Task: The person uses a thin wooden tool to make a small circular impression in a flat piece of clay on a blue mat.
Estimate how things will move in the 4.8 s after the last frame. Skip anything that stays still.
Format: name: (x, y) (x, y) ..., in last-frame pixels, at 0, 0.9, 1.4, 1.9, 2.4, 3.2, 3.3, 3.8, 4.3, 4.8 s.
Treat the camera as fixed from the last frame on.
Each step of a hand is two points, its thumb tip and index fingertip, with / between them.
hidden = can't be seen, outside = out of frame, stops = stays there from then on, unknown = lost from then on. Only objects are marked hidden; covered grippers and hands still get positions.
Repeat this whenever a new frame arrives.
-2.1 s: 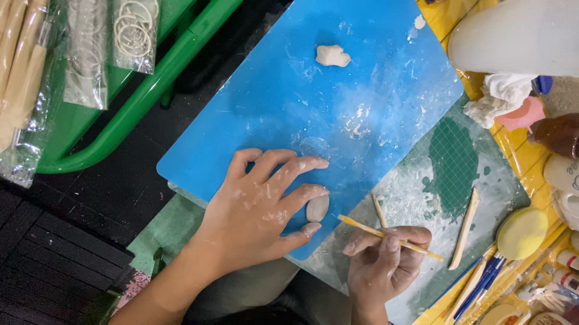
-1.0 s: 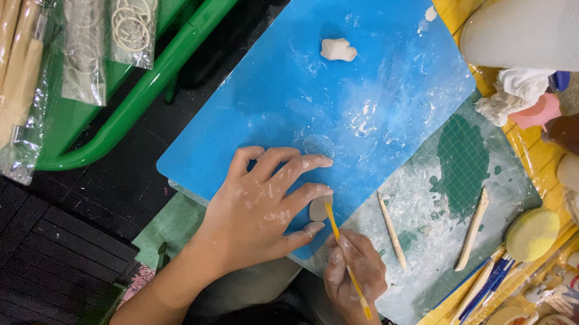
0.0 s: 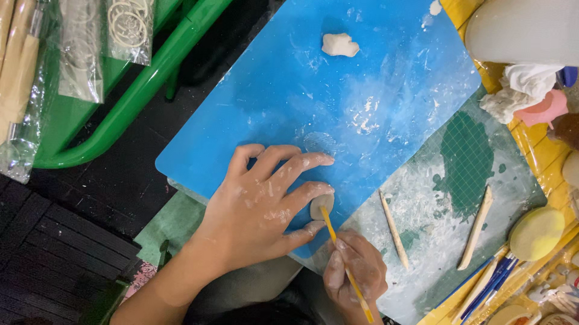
thin yellow wooden sculpting tool: (347, 265) (352, 264) (387, 246) (381, 256) (362, 262) (338, 261) (337, 260) (337, 259) (340, 262) (343, 263)
left hand: (319, 224)/(323, 190) (319, 228)/(321, 191) (331, 243)/(331, 209) (322, 236)/(327, 229) (317, 203)/(314, 194) (313, 180)/(294, 176) (311, 174)/(292, 169) (314, 178)/(285, 181) (307, 169)/(300, 161) (300, 165)/(306, 148)
right hand: (335, 245)/(349, 244) (345, 252)/(352, 246) (393, 240)/(392, 237) (382, 247)/(379, 240) (348, 244)/(367, 245) (325, 238)/(343, 246) (324, 236)/(342, 243) (327, 236)/(345, 242) (331, 237)/(349, 244) (333, 241)/(350, 244)

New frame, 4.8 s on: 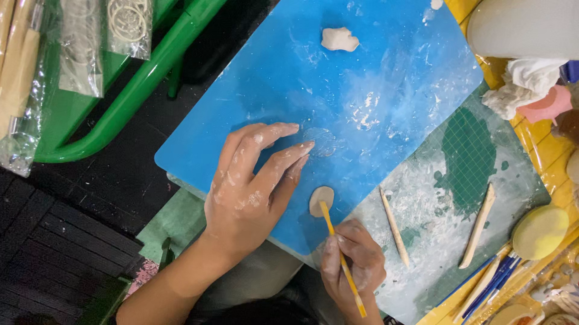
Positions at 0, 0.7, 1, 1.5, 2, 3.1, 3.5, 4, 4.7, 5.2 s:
thin yellow wooden sculpting tool: (343, 259) (347, 268) (345, 267) (344, 264) (341, 265) (376, 263) (382, 223) (378, 200) (363, 199) (371, 201)
left hand: (300, 160)/(306, 142) (306, 166)/(306, 142) (304, 166)/(305, 142) (305, 165)/(305, 141) (304, 165)/(305, 143) (324, 246)/(322, 236) (307, 203)/(292, 195) (297, 165)/(300, 153) (300, 164)/(300, 151) (304, 162)/(302, 150)
right hand: (333, 237)/(350, 240) (334, 236)/(349, 244) (332, 240)/(347, 246) (332, 242)/(349, 250) (327, 237)/(343, 243) (368, 251)/(375, 247) (379, 218)/(384, 216) (365, 195)/(357, 196) (346, 195)/(343, 194) (353, 194)/(348, 194)

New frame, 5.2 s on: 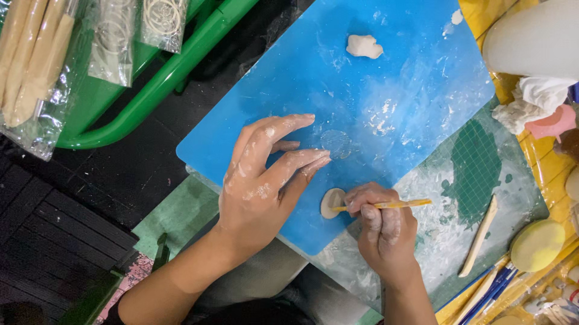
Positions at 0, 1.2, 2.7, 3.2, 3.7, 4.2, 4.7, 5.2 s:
thin yellow wooden sculpting tool: (382, 205) (377, 206) (396, 202) (395, 201) (411, 212) (409, 212) (391, 214) (383, 212)
left hand: (324, 163)/(324, 150) (325, 163)/(316, 156) (321, 160)/(319, 147) (317, 157)/(327, 135) (342, 209)/(346, 191) (334, 202)/(337, 192) (320, 167)/(309, 164) (321, 165)/(299, 166)
right hand: (365, 197)/(359, 198) (362, 202)/(357, 202) (374, 195)/(366, 194) (373, 195)/(364, 193) (403, 211)/(394, 198) (406, 212)/(394, 201) (378, 210)/(368, 206) (366, 204)/(361, 204)

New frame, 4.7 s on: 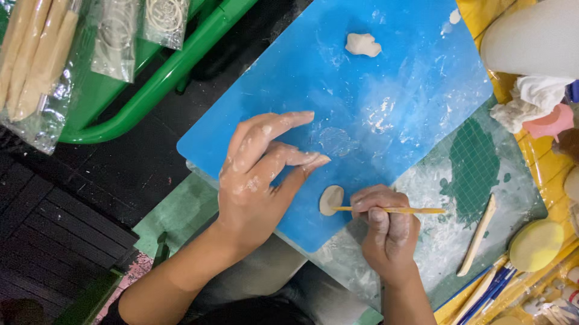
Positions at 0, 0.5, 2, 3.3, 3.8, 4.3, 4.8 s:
thin yellow wooden sculpting tool: (390, 209) (382, 207) (395, 199) (363, 266) (353, 256) (351, 253) (348, 260)
left hand: (320, 162)/(308, 159) (320, 160)/(299, 161) (305, 147)/(313, 116) (322, 165)/(309, 159) (326, 164)/(304, 157) (312, 151)/(314, 122) (312, 152)/(315, 123)
right hand: (377, 205)/(367, 202) (365, 200)/(360, 200) (376, 192)/(368, 192) (352, 242)/(357, 236) (345, 239)/(345, 229) (340, 236)/(341, 228) (335, 244)/(340, 237)

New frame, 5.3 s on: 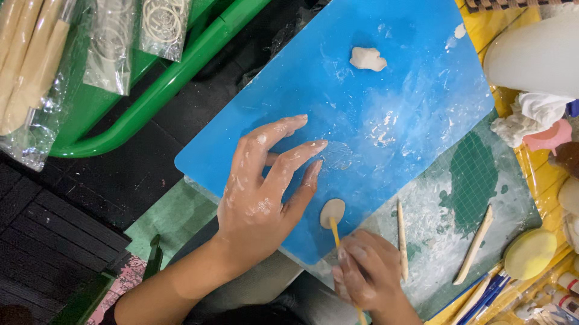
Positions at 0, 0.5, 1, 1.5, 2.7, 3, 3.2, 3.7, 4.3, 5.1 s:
thin yellow wooden sculpting tool: (348, 273) (355, 267) (357, 270) (360, 279) (406, 244) (377, 253) (369, 273) (353, 267) (348, 267) (403, 235)
left hand: (315, 166)/(321, 142) (316, 169)/(322, 144) (315, 167)/(322, 144) (315, 167)/(322, 144) (342, 230)/(349, 222) (327, 206)/(322, 198) (326, 201)/(305, 195) (331, 181)/(325, 170) (327, 176)/(322, 167) (325, 174)/(323, 162)
right hand: (337, 257)/(344, 252) (343, 251)/(348, 243) (348, 257)/(354, 250) (343, 265)/(349, 255) (410, 244)/(411, 236) (392, 261)/(398, 256) (364, 254)/(367, 259) (342, 248)/(348, 247) (333, 247)/(341, 248) (404, 242)/(409, 233)

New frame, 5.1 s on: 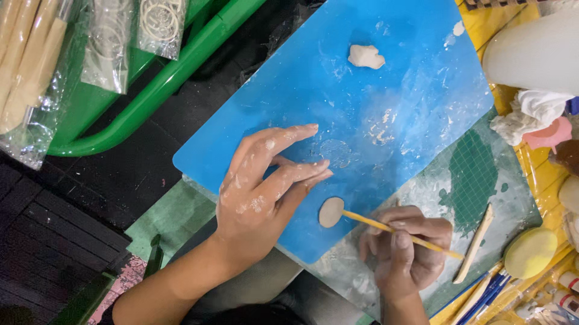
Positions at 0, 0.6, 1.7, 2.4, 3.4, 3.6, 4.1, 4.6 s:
thin yellow wooden sculpting tool: (403, 235) (384, 249) stops
right hand: (403, 242)/(408, 232) (375, 235)/(383, 237) (378, 231)/(392, 235) (379, 231)/(391, 233) (375, 230)/(391, 234) (374, 233)/(391, 238) (374, 232)/(388, 236) (372, 229)/(385, 235)

